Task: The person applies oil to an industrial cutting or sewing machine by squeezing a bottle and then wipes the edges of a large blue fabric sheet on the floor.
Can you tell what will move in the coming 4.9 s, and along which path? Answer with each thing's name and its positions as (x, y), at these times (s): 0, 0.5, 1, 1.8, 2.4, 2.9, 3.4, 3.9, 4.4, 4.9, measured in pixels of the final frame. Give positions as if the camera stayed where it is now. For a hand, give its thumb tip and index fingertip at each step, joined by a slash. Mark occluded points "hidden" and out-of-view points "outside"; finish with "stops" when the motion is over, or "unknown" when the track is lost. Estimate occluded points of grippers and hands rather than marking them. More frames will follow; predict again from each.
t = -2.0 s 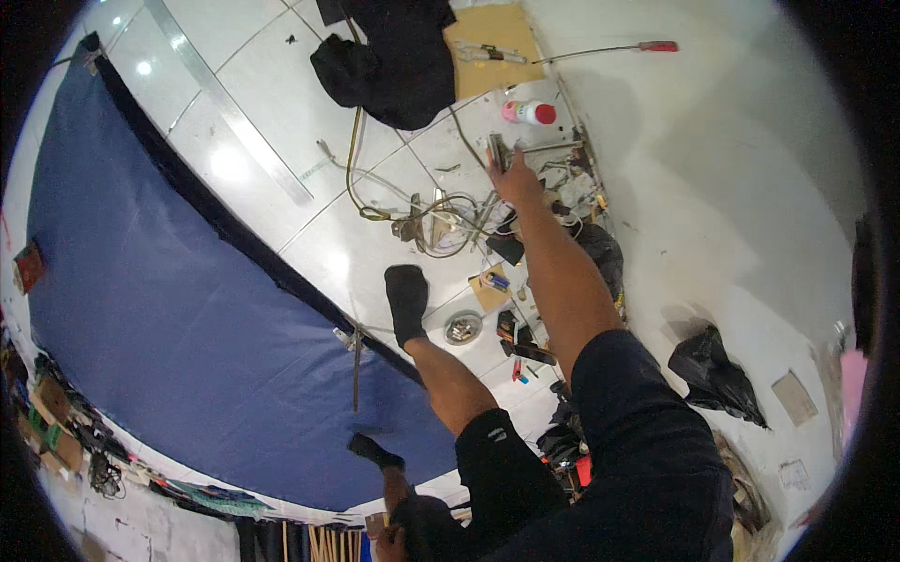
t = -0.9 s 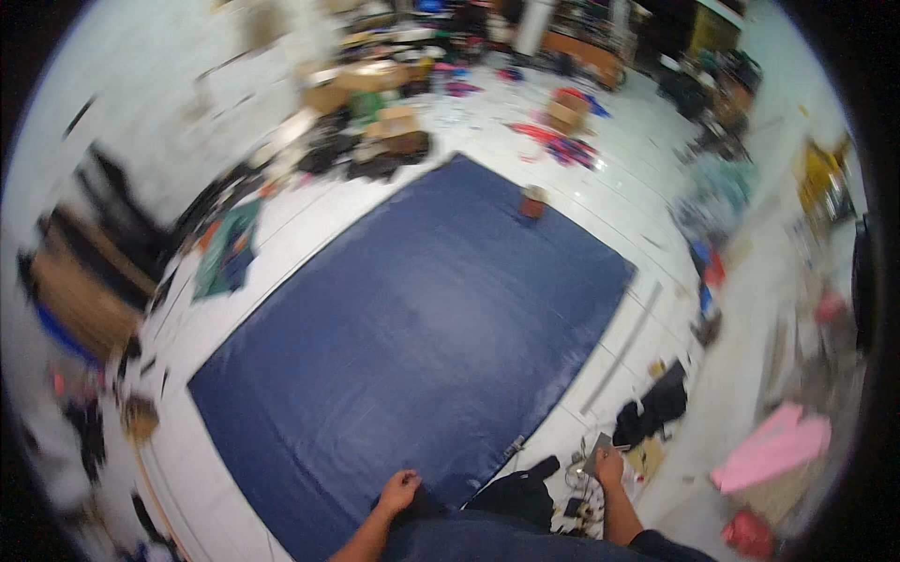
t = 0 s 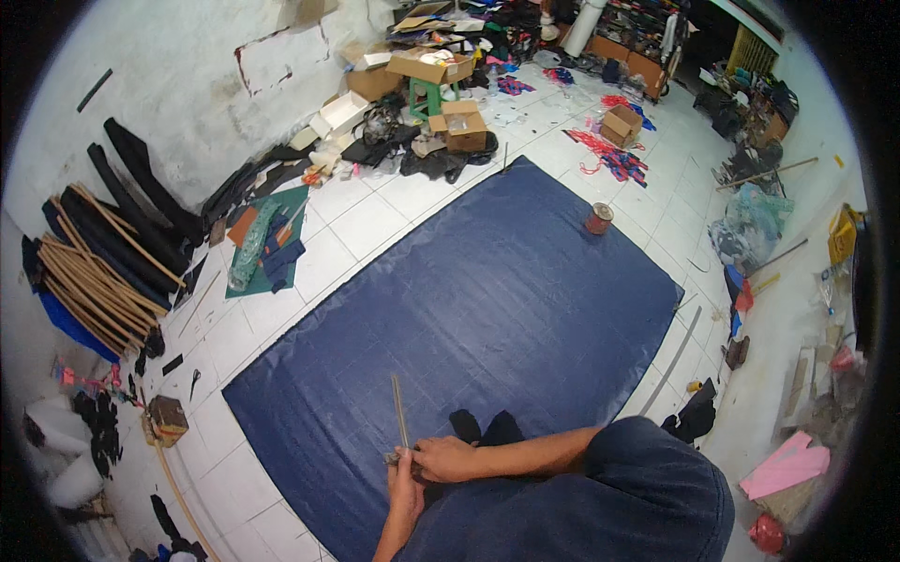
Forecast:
metal fabric clamp with long rod: (401, 451) (294, 427) (216, 390) (218, 333) (244, 344) (239, 349) (249, 359) (254, 360) stops
left hand: (399, 450)/(413, 449) (290, 434)/(303, 422) (218, 394)/(232, 387) (221, 355)/(234, 358) (256, 381)/(254, 373) (259, 380)/(258, 377) (254, 375)/(258, 362) stops
right hand: (424, 473)/(403, 451) (320, 425)/(320, 403) (225, 402)/(231, 385) (230, 341)/(238, 335) (249, 352)/(253, 343) (253, 363)/(247, 352) (258, 369)/(253, 355) (260, 365)/(265, 369) stops

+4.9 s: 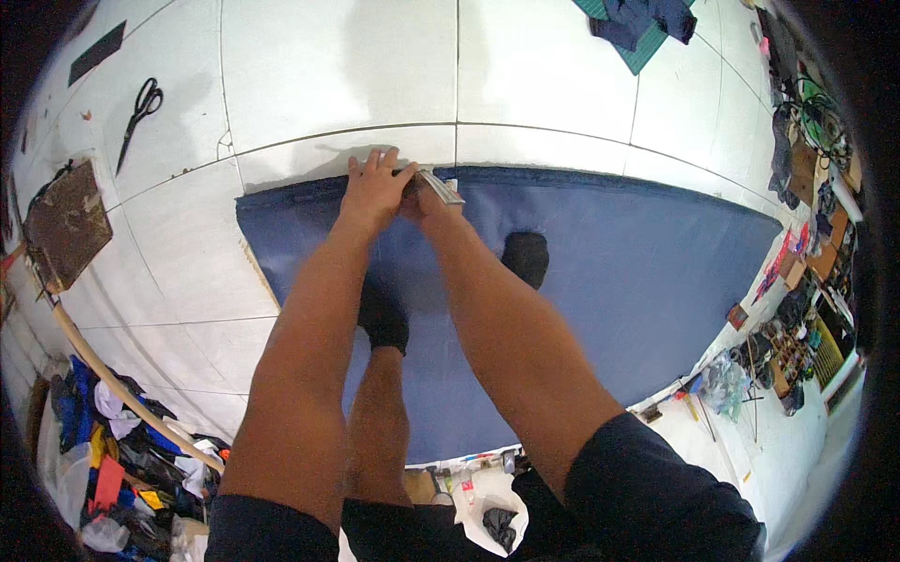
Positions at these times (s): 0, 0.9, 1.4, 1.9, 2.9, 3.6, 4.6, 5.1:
green plastic oil bottle: hidden hidden hidden hidden outside (424, 496) (437, 511) (505, 513)
left hand: (396, 190)/(411, 158) (520, 517)/(520, 500) outside outside outside (472, 515)/(471, 510) (415, 541)/(406, 536) (430, 528)/(426, 517)
right hand: (422, 167)/(415, 177) (660, 383)/(671, 351) outside outside outside (411, 484)/(410, 482) (437, 507)/(437, 506) (500, 525)/(504, 521)

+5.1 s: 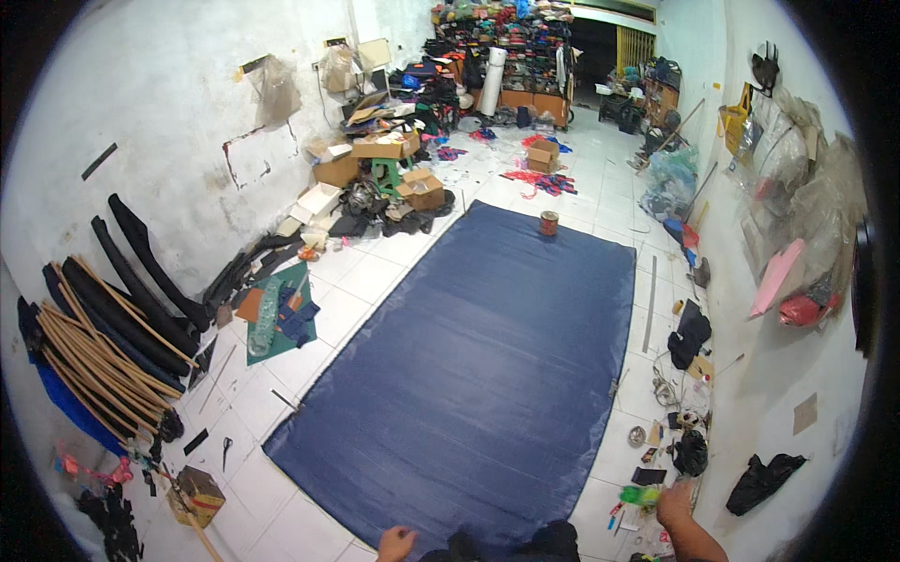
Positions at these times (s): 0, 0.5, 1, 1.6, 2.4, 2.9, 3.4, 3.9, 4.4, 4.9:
green plastic oil bottle: (641, 495) (432, 413) (326, 306) (335, 234) (355, 195) (338, 178) (313, 184) (299, 197) (321, 206) (350, 234)
fabric cutting machine with coiled black cord: (360, 207) (360, 207) (360, 207) (360, 207) (360, 207) (360, 207) (369, 204) (371, 206) (375, 218) (388, 222)
left hand: (413, 535)/(406, 529) (429, 426)/(425, 403) (346, 331)/(334, 330) (336, 230)/(330, 228) (336, 196)/(334, 198) (342, 187)/(341, 188) (312, 204)/(309, 205) (298, 214)/(297, 215) (319, 219)/(324, 214) (346, 240)/(354, 236)
right hand: (660, 504)/(666, 497) (454, 403)/(453, 399) (328, 304)/(312, 293) (338, 248)/(346, 238) (344, 196)/(354, 193) (338, 190)/(344, 181) (360, 193)/(364, 198) (364, 197)/(370, 201) (369, 211)/(379, 212) (384, 214)/(394, 212)

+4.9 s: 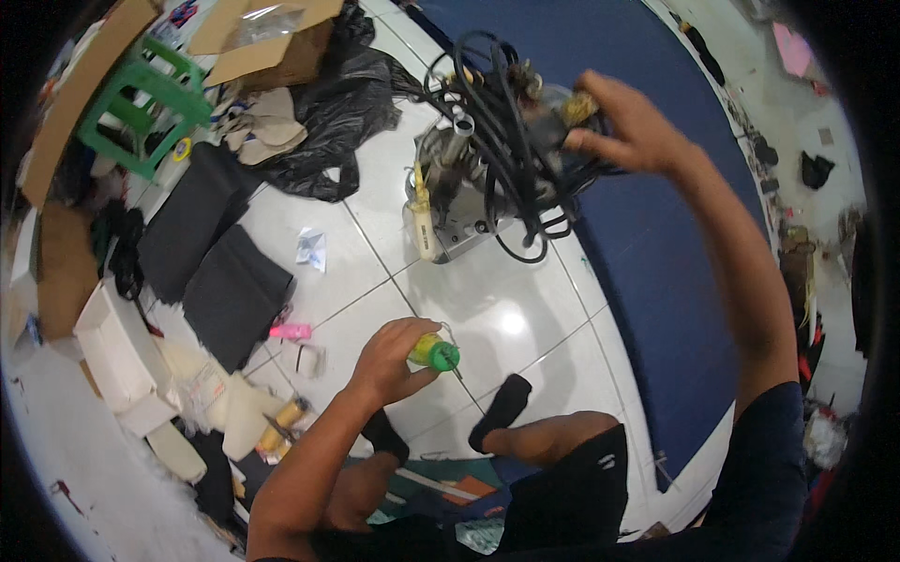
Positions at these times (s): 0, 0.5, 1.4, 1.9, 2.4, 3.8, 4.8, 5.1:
green plastic oil bottle: (429, 350) (461, 286) (548, 318) stops
left hand: (440, 371)/(437, 330) (476, 314)/(469, 276) (480, 218)/(462, 211) (482, 220)/(466, 214) (484, 218)/(465, 210) (486, 218)/(472, 206) (493, 221)/(475, 205) (485, 219)/(473, 204)
right hand: (565, 146)/(575, 103) (522, 300)/(547, 270) (524, 335)/(548, 315) (519, 334)/(542, 314) (522, 336)/(544, 316) stops

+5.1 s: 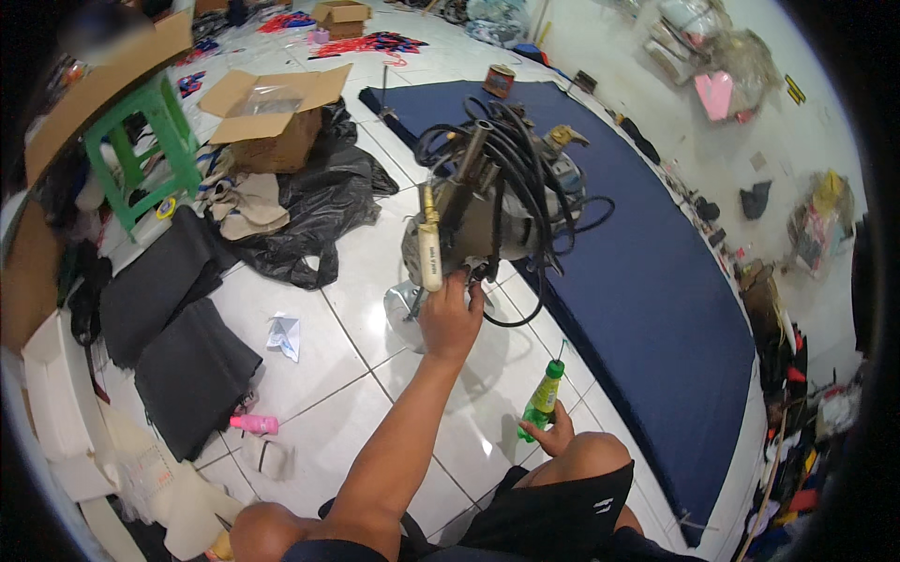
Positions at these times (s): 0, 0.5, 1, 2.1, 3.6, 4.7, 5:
green plastic oil bottle: (541, 400) (535, 401) (560, 388) (604, 327) (695, 256) (710, 264) (711, 261)
small metal oil cup: (474, 277) (466, 276) (469, 333) (504, 337) (577, 331) (587, 325) (587, 323)
left hand: (475, 288)/(461, 273) (468, 286)/(452, 272) (466, 339)/(459, 323) (499, 349)/(499, 332) (578, 340)/(585, 314) (590, 336)/(592, 309) (588, 334)/(590, 307)
right hand: (522, 425)/(538, 401) (517, 425)/(534, 401) (549, 415)/(570, 383) (647, 343)/(627, 306) (744, 237)/(717, 197) (757, 240)/(733, 202) (757, 248)/(732, 200)

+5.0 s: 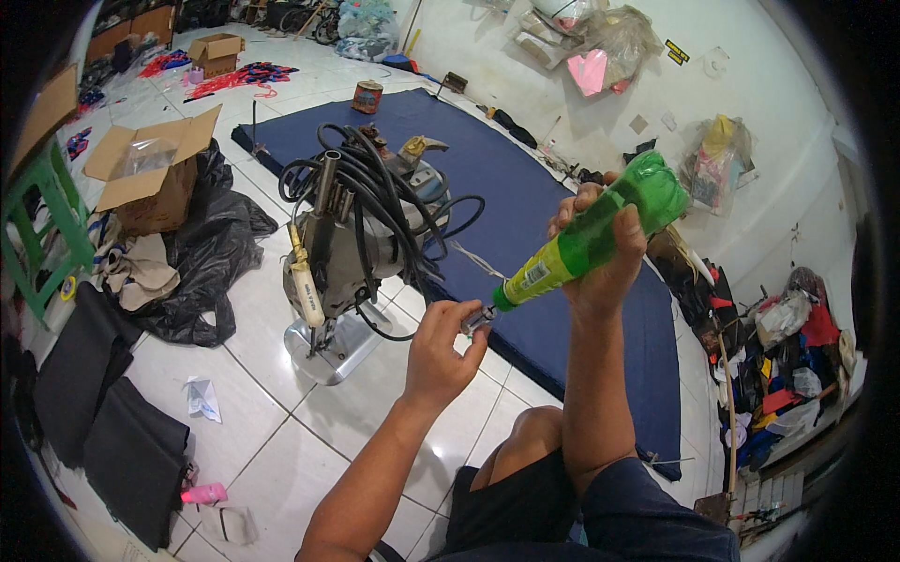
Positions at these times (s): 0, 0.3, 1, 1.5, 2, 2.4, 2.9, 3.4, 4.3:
small metal oil cup: (478, 320) (475, 320) (474, 317) (472, 316) (471, 316) (468, 314) (465, 314) stops
right hand: (634, 212)/(602, 172) (630, 201)/(596, 171) (628, 198)/(598, 172) (629, 197)/(602, 173) (637, 196)/(607, 175) (634, 190)/(606, 186) (634, 188)/(609, 186) (623, 192)/(603, 180) (625, 185)/(598, 183)

